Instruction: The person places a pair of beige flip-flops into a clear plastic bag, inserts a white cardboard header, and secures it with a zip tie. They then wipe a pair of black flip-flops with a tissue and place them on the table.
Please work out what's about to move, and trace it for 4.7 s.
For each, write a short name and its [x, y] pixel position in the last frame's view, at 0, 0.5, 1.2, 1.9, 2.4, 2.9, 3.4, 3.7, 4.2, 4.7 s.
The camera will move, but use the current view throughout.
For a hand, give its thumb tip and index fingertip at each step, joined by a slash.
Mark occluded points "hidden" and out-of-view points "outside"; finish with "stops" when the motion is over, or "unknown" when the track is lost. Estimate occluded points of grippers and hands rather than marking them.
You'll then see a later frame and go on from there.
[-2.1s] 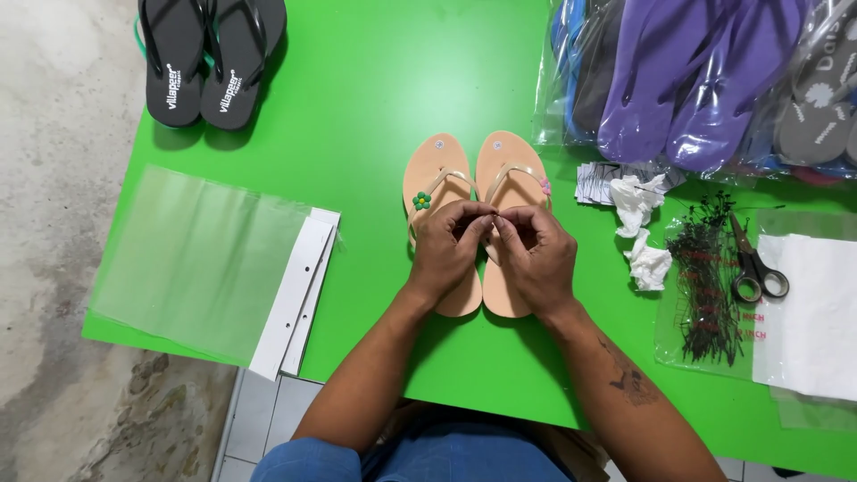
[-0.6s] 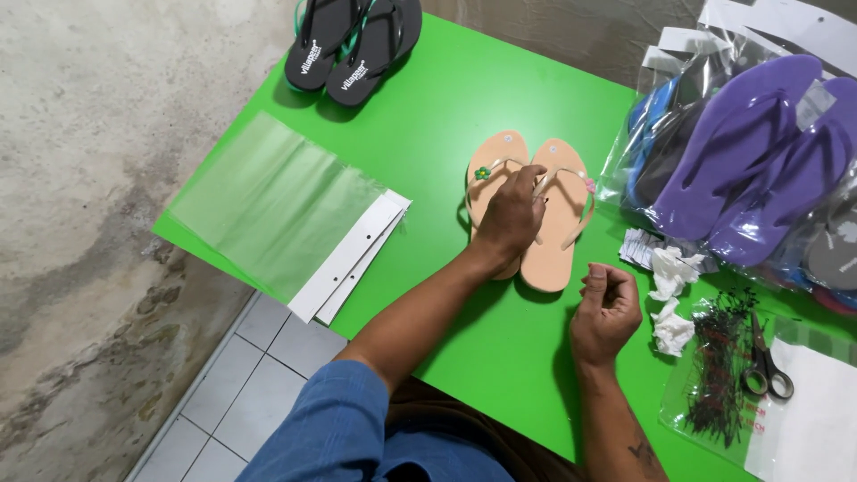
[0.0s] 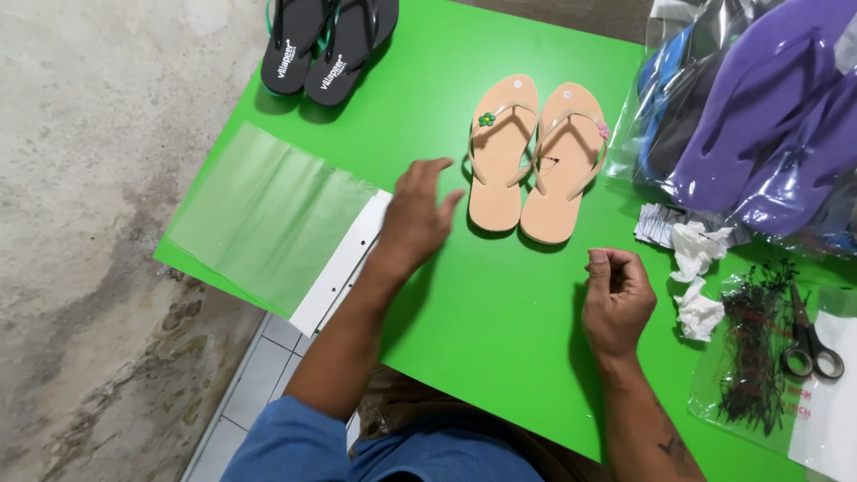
pair of beige flip-flops: [533, 159] [533, 159] [533, 159] [533, 156] [514, 149] [522, 184] [550, 308] [567, 349] [629, 372] [568, 363]
clear plastic bag with white header: [279, 228] [286, 227] [375, 248] [375, 242] [375, 242] [375, 242] [375, 242] [375, 242] [364, 240] [359, 244]
left hand: [459, 197]/[449, 166] [378, 240]/[354, 227] [480, 221]/[449, 202] [498, 203]/[473, 191] [485, 211]/[470, 201] [482, 245]/[466, 229] [481, 337]/[476, 318] [489, 365]/[494, 343] [454, 296]/[436, 243] [430, 288]/[436, 249]
right hand: [600, 250]/[595, 257] [595, 245]/[591, 254] [583, 244]/[587, 248] [549, 218]/[572, 214] [523, 233]/[549, 223] [656, 209]/[643, 199] [619, 250]/[612, 255] [659, 308]/[641, 309] [728, 356]/[725, 360] [660, 332]/[652, 325]

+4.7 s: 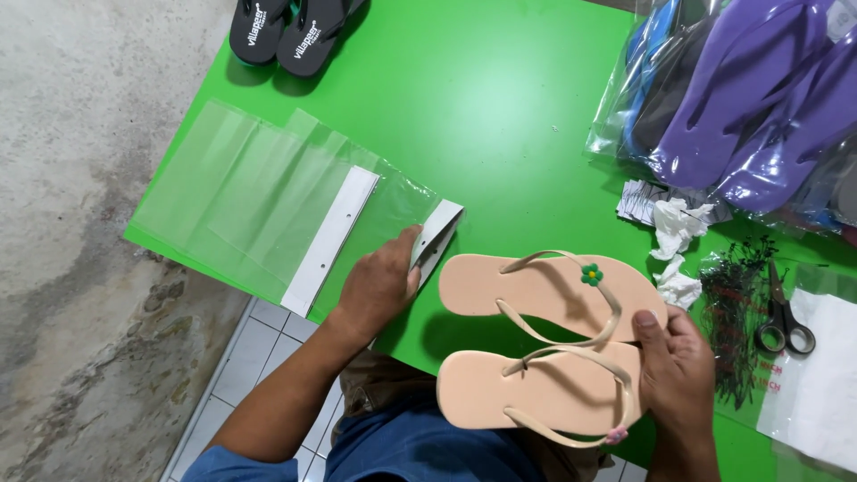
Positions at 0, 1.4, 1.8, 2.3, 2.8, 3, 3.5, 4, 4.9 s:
pair of beige flip-flops: [549, 345] [474, 283] [524, 254] [516, 244] [524, 241] [514, 235] [514, 230] [519, 225] [542, 221]
clear plastic bag with white header: [335, 225] [404, 201] [489, 168] [466, 190] [482, 183] [469, 182] [466, 188] [479, 173] [513, 159]
left hand: [411, 270]/[417, 229] [500, 263]/[524, 213] [445, 269]/[468, 215] [481, 321]/[506, 264] [520, 286]/[539, 241] [523, 279]/[546, 243] [533, 312]/[572, 291] [465, 297]/[494, 248] [547, 250]/[577, 212]
right hand: [641, 314]/[634, 307] [524, 297]/[525, 288] [579, 282]/[578, 274] [575, 286]/[576, 276] [559, 307]/[579, 294] [554, 293]/[570, 269] [566, 281]/[585, 253] [573, 277]/[581, 252] [580, 277]/[592, 265]

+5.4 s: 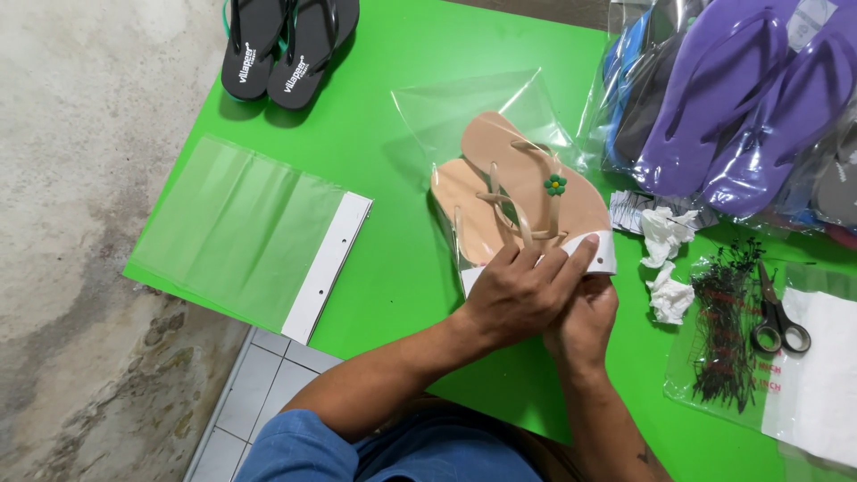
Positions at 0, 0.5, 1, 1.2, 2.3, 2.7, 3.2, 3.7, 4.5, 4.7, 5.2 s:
pair of beige flip-flops: [517, 208] [525, 209] [513, 248] [510, 255] [499, 269] [492, 271] [490, 269] [485, 262] [488, 249] stops
clear plastic bag with white header: [503, 185] [536, 220] [548, 252] [539, 258] [528, 272] [522, 273] [521, 272] [517, 265] [515, 255] stops
left hand: [584, 269]/[592, 234] [561, 321]/[584, 289] [473, 267]/[428, 220] [420, 237]/[388, 204] [402, 235]/[401, 224] [399, 237]/[401, 225] [403, 235]/[402, 213] [392, 233]/[393, 212] [464, 230]/[458, 193] [472, 238]/[458, 190] [466, 216]/[450, 171]
right hand: [568, 263]/[569, 255] [571, 254]/[575, 234] [583, 242]/[573, 220] [584, 248]/[568, 229] [589, 332]/[590, 301] [565, 341]/[576, 313] [547, 341]/[540, 285] [530, 340]/[544, 274] [537, 294]/[564, 222] [535, 287]/[567, 210] [665, 229]/[636, 242]

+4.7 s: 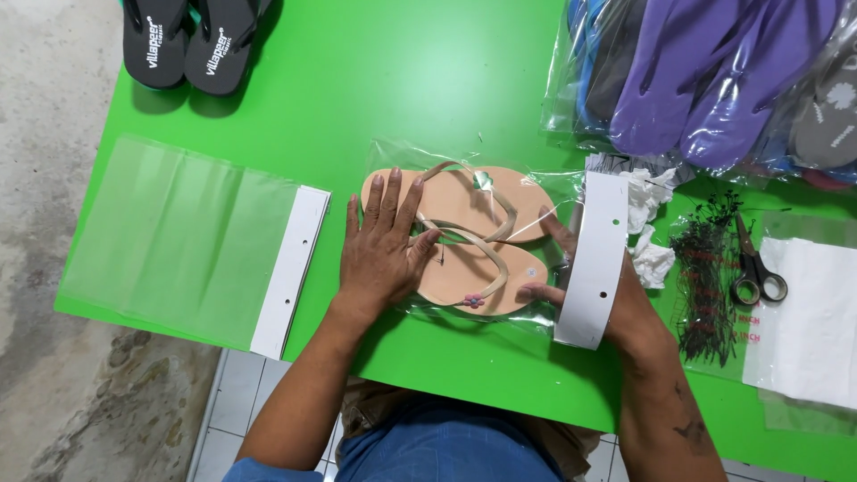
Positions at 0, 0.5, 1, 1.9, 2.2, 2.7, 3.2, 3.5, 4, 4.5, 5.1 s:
small white label card: hidden hidden hidden hidden hidden hidden hidden hidden hidden [659, 207] [514, 284]
left hand: [440, 235]/[419, 182] [432, 212]/[408, 161] [432, 212]/[410, 163] [440, 353]/[412, 304] [440, 347]/[417, 302] [436, 336]/[414, 291] [436, 328]/[415, 285] [437, 327]/[416, 283] [436, 329]/[417, 285] [427, 343]/[417, 319] [505, 288]/[502, 313]
right hand: [514, 288]/[541, 198] [646, 206]/[615, 221] [628, 206]/[614, 227] [627, 341]/[620, 334] [668, 257]/[700, 240] [652, 210]/[676, 200] [653, 203]/[668, 169] [647, 201]/[663, 173] [658, 195]/[662, 184] [684, 220]/[695, 215] [593, 314]/[579, 285]

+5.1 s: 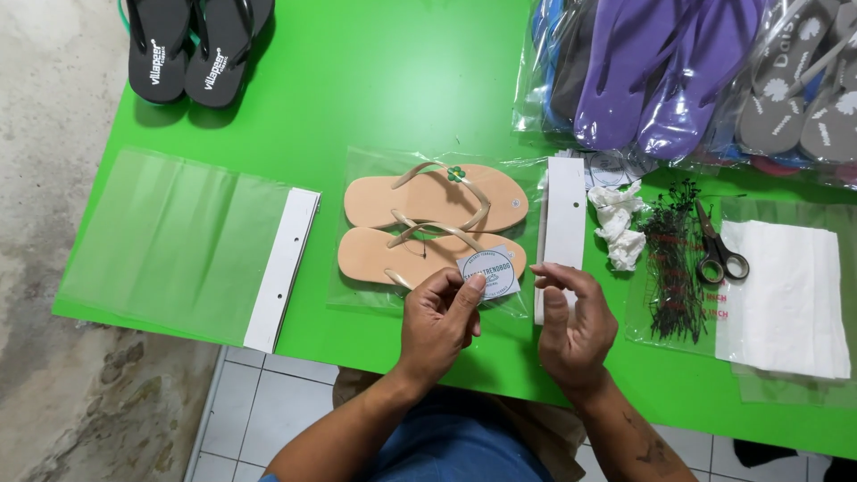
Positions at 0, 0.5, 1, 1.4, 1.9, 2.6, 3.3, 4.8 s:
pair of beige flip-flops: [434, 230] [434, 230] [434, 230] [434, 230] [434, 230] [452, 242] [451, 309] [477, 276]
clear plastic bag with white header: [459, 234] [459, 234] [459, 234] [459, 234] [459, 234] [473, 242] [467, 294] [477, 261]
small white label card: [489, 273] [502, 297] [636, 254] [598, 240] [523, 231] [526, 225] [505, 248] [484, 192]
left hand: [481, 276]/[480, 301] [497, 295]/[490, 301] [443, 284]/[437, 274] [402, 272]/[379, 245] [404, 274]/[380, 247] [406, 293]/[384, 266] [463, 207]/[463, 187] [434, 155]/[436, 166]
right hand: [558, 293]/[546, 268] [506, 284]/[510, 257] [661, 267]/[659, 267] [606, 243]/[599, 247] [552, 226]/[552, 238] [574, 214]/[578, 207] [540, 194]/[537, 199] [577, 155]/[566, 177]

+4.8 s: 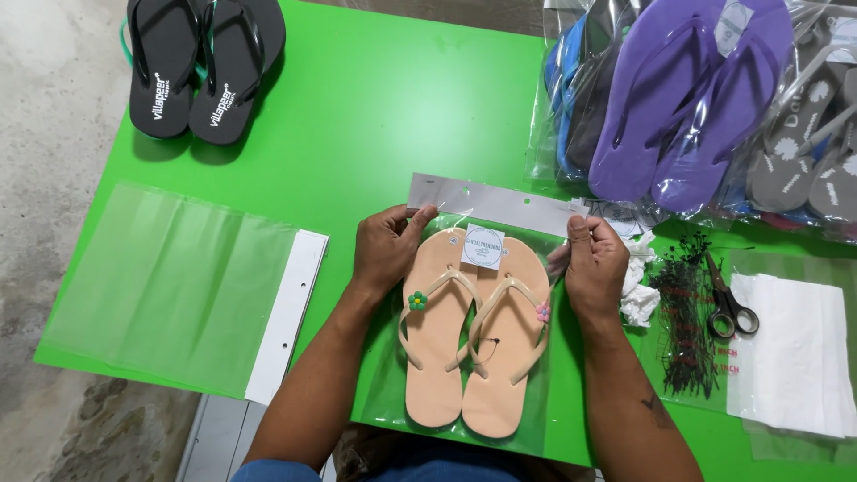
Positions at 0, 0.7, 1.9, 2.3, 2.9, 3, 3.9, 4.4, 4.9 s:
pair of beige flip-flops: [473, 331] [478, 341] [454, 304] [437, 157] [457, 107] [458, 107] [459, 103] stops
clear plastic bag with white header: [473, 315] [478, 327] [452, 294] [436, 145] [455, 96] stops
small white label card: [482, 246] [485, 255] [457, 226] [441, 86] [462, 39] [459, 39] [457, 35] [450, 35] [450, 35]
left hand: [432, 208]/[433, 218] [446, 213]/[443, 231] [508, 399]/[499, 349] [490, 239]/[479, 195] [512, 182]/[500, 145] [512, 178]/[496, 138] [496, 176]/[479, 203] [410, 132]/[410, 147] [228, 105]/[170, 136]
right hand: [577, 214]/[565, 234] [581, 214]/[555, 251] [577, 286]/[568, 279] [576, 282]/[564, 280] [577, 279]/[565, 281] [578, 278]/[566, 280] [574, 269]/[565, 268] [569, 266]/[561, 268] [565, 262]/[559, 264]

